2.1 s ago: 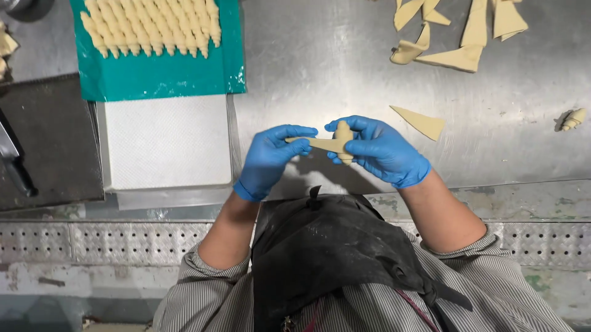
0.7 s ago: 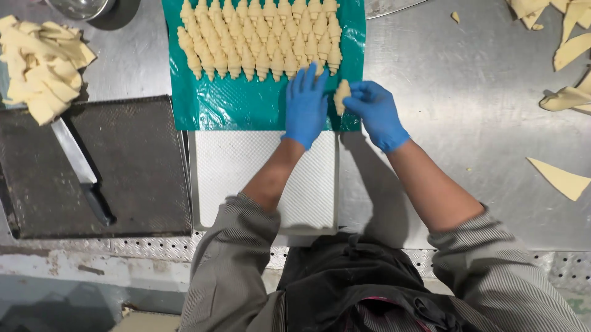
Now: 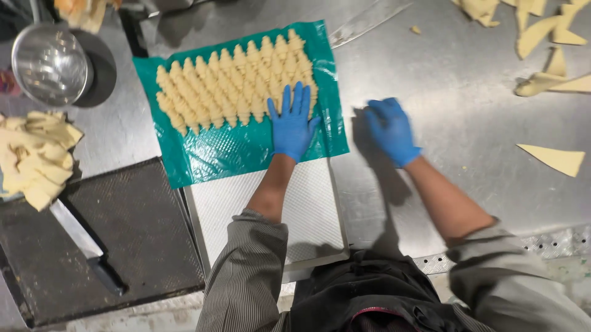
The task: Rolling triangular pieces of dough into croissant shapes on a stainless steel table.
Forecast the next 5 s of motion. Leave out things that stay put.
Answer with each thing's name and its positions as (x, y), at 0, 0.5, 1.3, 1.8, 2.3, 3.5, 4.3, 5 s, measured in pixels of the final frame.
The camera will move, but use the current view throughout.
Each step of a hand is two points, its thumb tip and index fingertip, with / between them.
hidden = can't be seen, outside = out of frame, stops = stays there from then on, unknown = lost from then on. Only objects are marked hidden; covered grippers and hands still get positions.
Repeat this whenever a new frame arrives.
croissant dough triangle: (557, 160) (525, 167) (427, 232) (396, 208) (387, 199) (385, 197) (385, 214) (439, 267)
left hand: (319, 117)/(309, 86) (340, 187)/(323, 167) (416, 238)/(411, 224) (402, 250)/(398, 220) (387, 235)/(386, 214) (381, 238)/(384, 214) (374, 226)/(357, 207) (395, 267)/(399, 251)
right hand: (372, 114)/(373, 103) (527, 175)/(524, 157) (424, 211)/(412, 202) (388, 189)/(381, 188) (395, 191)/(396, 180) (388, 241)/(389, 216) (384, 211)/(376, 198) (441, 259)/(420, 236)

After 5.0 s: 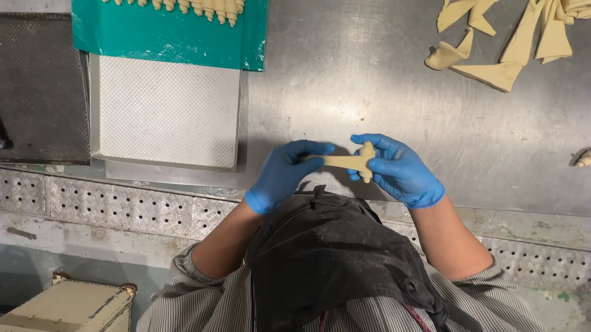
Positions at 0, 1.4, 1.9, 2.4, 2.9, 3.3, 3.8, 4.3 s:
croissant dough triangle: (362, 162) (258, 132) outside outside (106, 3) stops
croissant dough triangle: (448, 55) (448, 55) (448, 55) (448, 55) (448, 55) (482, 72) (402, 116) (381, 141)
croissant dough triangle: hidden hidden hidden hidden hidden hidden (410, 122) (389, 151)
left hand: (321, 163)/(330, 150) (252, 134)/(256, 121) (119, 6)/outside (136, 0)/outside (176, 25)/(134, 1) (312, 121)/(295, 91) (399, 131)/(397, 133) (386, 153)/(377, 154)
right hand: (368, 162)/(355, 143) (268, 134)/(262, 120) (242, 97)/(243, 82) (287, 135)/(290, 125) (390, 125)/(395, 121) (477, 79)/(487, 67) (409, 132)/(419, 115) (396, 151)/(386, 142)

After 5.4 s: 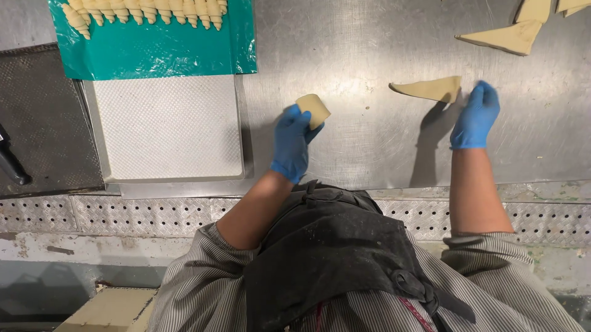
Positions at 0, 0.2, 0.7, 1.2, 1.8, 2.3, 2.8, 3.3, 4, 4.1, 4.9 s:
croissant dough triangle: (313, 110) (324, 108) (326, 135) (316, 119) (318, 131) (319, 123) (316, 127) (310, 128) (321, 153) (316, 151) (312, 156)
left hand: (308, 115)/(308, 108) (327, 121)/(325, 124) (290, 145)/(275, 129) (335, 185)/(338, 150) (314, 163)/(310, 156) (317, 168)/(319, 143) (303, 151)/(292, 125) (298, 142)/(285, 123) (279, 160)/(288, 147) (285, 160)/(293, 147) (279, 157)/(284, 145)
right hand: (472, 87)/(467, 82) (397, 103)/(375, 115) (330, 112)/(323, 112) (312, 78)/(311, 77) (322, 161)/(323, 151) (320, 173)/(325, 146) (318, 169)/(318, 142) (311, 131)/(307, 119) (327, 152)/(313, 134) (324, 155)/(311, 138) (316, 157)/(303, 138)

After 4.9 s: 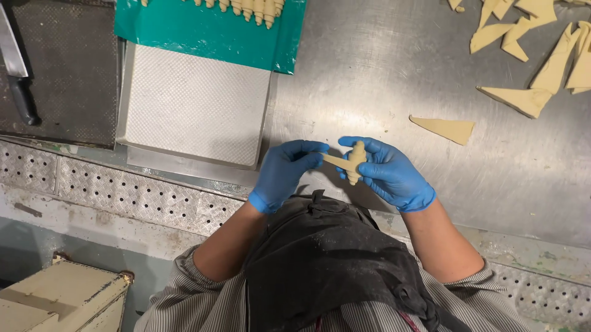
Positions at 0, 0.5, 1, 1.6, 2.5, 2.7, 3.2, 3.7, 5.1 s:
croissant dough triangle: (354, 163) (326, 145) (215, 52) outside outside outside outside outside hidden
croissant dough triangle: (449, 130) (449, 130) (449, 130) hidden hidden hidden (482, 125) (468, 140) (385, 139)
left hand: (319, 158)/(325, 149) (306, 144)/(313, 136) (177, 27)/(161, 7) outside outside outside (275, 97)/(260, 73) (422, 154)/(419, 140) (375, 179)/(380, 157)
right hand: (357, 166)/(344, 145) (334, 149)/(323, 133) (225, 57)/(224, 45) (170, 5)/outside (254, 66)/(252, 53) (411, 108)/(412, 105) (469, 134)/(470, 121) (460, 139)/(457, 133) (398, 125)/(404, 117)

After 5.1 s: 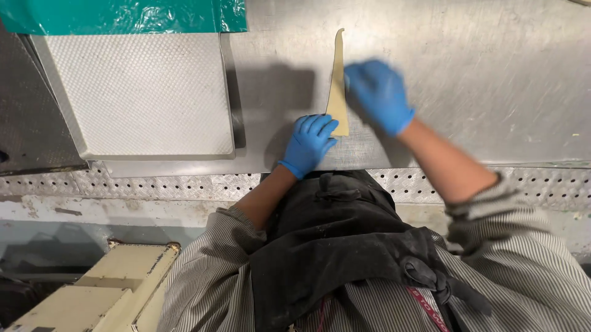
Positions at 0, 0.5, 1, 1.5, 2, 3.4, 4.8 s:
croissant dough triangle: (337, 100) (336, 95) (341, 88) (339, 81) (336, 119) (330, 137) outside
left hand: (337, 144)/(337, 120) (326, 144)/(333, 127) (333, 140)/(337, 114) (311, 129)/(300, 101) (310, 125)/(319, 112) (288, 137)/(294, 125) outside
right hand: (341, 86)/(344, 76) (334, 153)/(335, 132) (337, 142)/(343, 115) (331, 108)/(329, 88) (349, 111)/(332, 103) (336, 139)/(318, 117) (141, 64)/(142, 43)

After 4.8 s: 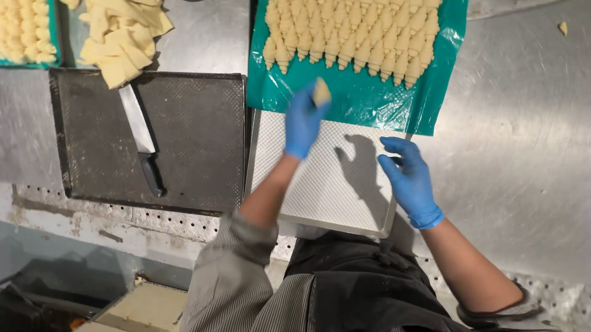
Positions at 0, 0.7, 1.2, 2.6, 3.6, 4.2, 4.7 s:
croissant dough triangle: (320, 92) (297, 49) (296, 58) (296, 58) (296, 58) (296, 58) hidden
croissant dough triangle: outside outside outside outside outside (542, 189) (547, 216)
croissant dough triangle: hidden hidden hidden outside (568, 223) outside outside
left hand: (328, 102)/(317, 83) (310, 63)/(295, 34) (520, 107)/(523, 81) outside (527, 216)/(516, 207) (468, 175)/(466, 161) (428, 202)/(415, 185)
right hand: (380, 160)/(383, 144) (456, 204)/(457, 195) (519, 243)/(517, 234) outside (543, 216)/(530, 211) (573, 193)/(559, 191) (492, 182)/(473, 179)

